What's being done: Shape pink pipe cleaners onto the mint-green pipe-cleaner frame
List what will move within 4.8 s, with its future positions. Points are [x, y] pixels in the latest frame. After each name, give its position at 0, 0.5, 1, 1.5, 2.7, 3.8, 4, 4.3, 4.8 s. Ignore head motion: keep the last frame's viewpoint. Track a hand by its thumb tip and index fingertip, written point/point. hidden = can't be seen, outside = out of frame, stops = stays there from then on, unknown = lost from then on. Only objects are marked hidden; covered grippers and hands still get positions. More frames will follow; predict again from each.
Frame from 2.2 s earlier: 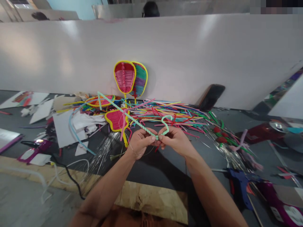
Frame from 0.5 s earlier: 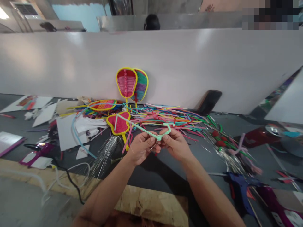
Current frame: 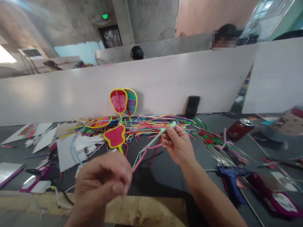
mint-green pipe-cleaner frame with pink crosspiece: [151, 143] [148, 140] [145, 165] [146, 168] [144, 166] [149, 169] [151, 171] [152, 171] [150, 171]
left hand: [123, 178]/[125, 171] [144, 123]/[144, 118] [140, 133]/[143, 131] [142, 138]/[145, 142] [145, 136]/[149, 136] [156, 140]/[158, 144] [159, 142]/[161, 145] [158, 141]/[160, 143] [154, 138]/[156, 140]
right hand: [168, 127]/[166, 130] [168, 143]/[160, 132] [170, 131]/[165, 122] [154, 140]/[153, 132] [155, 144]/[154, 139] [158, 136]/[160, 135] [161, 129]/[162, 129] [160, 131]/[162, 133] [165, 147]/[168, 151]

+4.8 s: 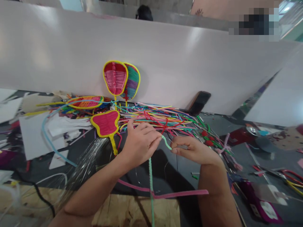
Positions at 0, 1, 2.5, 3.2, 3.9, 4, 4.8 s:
mint-green pipe-cleaner frame with pink crosspiece: [151, 178] [149, 179] [145, 181] [148, 182] [148, 184] [148, 183] [145, 183]
left hand: [160, 137]/[162, 139] [157, 139]/[157, 141] [154, 141]/[157, 143] [157, 144]/[159, 147] [158, 146]/[159, 148] [156, 145]/[158, 147] [152, 144]/[155, 147]
right hand: [172, 150]/[174, 155] [173, 138]/[169, 136] [161, 148]/[160, 148] [160, 143]/[164, 150] [164, 144]/[161, 150] [171, 137]/[165, 138] [158, 157]/[156, 157]

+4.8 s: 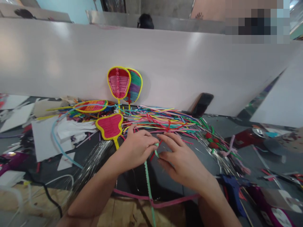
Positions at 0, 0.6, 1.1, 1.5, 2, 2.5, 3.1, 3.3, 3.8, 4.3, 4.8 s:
left hand: [155, 145]/[158, 148] [152, 145]/[154, 151] [155, 144]/[159, 148] [159, 146]/[160, 149] [161, 147]/[163, 147] [158, 145]/[159, 145] [155, 145]/[158, 150] [150, 146]/[156, 152] [157, 148]/[160, 154] [157, 148]/[160, 155] [158, 149]/[164, 155]
right hand: [161, 159]/[159, 159] [158, 152]/[154, 154] [166, 147]/[163, 149] [164, 142]/[164, 149] [160, 153]/[161, 161] [167, 151]/[168, 152] [166, 160]/[163, 161] [167, 159]/[162, 162] [170, 136]/[169, 139] [164, 136]/[165, 142] [161, 156]/[160, 161]

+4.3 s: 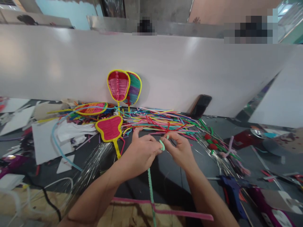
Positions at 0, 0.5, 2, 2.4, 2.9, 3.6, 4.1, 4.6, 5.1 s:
left hand: [156, 149]/[159, 156] [157, 150]/[163, 157] [156, 148]/[159, 153] [159, 150]/[161, 154] [161, 152]/[164, 153] [158, 148]/[159, 153] [156, 147]/[159, 152] [164, 155]/[164, 160] [159, 151]/[160, 156]
right hand: [162, 138]/[164, 144] [160, 158]/[159, 162] [168, 155]/[164, 158] [166, 141]/[165, 146] [159, 161]/[159, 166] [156, 171]/[160, 165] [159, 167]/[163, 166] [172, 137]/[173, 143] [163, 152]/[164, 157]

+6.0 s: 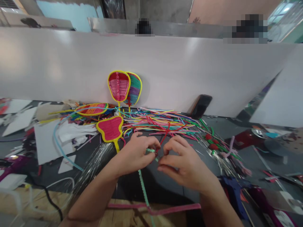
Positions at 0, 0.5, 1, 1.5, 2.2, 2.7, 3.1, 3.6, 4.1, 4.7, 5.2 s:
left hand: [152, 153]/[160, 152] [153, 157]/[158, 155] [152, 152]/[154, 157] [156, 154]/[157, 159] [157, 155]/[160, 159] [152, 149]/[154, 153] [151, 150]/[156, 154] [157, 152]/[156, 157] [157, 153]/[160, 158] [154, 151]/[156, 156] [157, 153]/[159, 159]
right hand: [160, 167]/[161, 166] [157, 165]/[158, 167] [160, 161]/[156, 164] [165, 144]/[165, 149] [156, 164]/[156, 167] [154, 166]/[158, 164] [161, 159]/[159, 161] [164, 145]/[165, 149] [157, 164]/[158, 167] [156, 167]/[158, 166] [166, 147]/[167, 149]

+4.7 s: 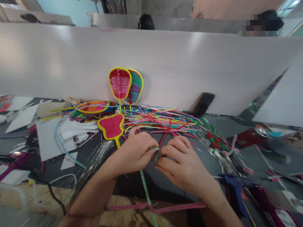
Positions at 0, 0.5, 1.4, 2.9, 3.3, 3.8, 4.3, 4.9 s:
left hand: [155, 149]/[157, 154] [158, 152]/[160, 157] [159, 148]/[159, 154] [157, 148]/[158, 152] [158, 149]/[161, 154] [153, 145]/[155, 149] [153, 144]/[158, 144] [153, 144]/[159, 141]
right hand: [157, 165]/[160, 164] [168, 146]/[168, 147] [159, 151]/[158, 155] [163, 142]/[165, 148] [159, 153]/[153, 153] [163, 144]/[162, 145] [155, 155]/[156, 151] [157, 151]/[156, 151]

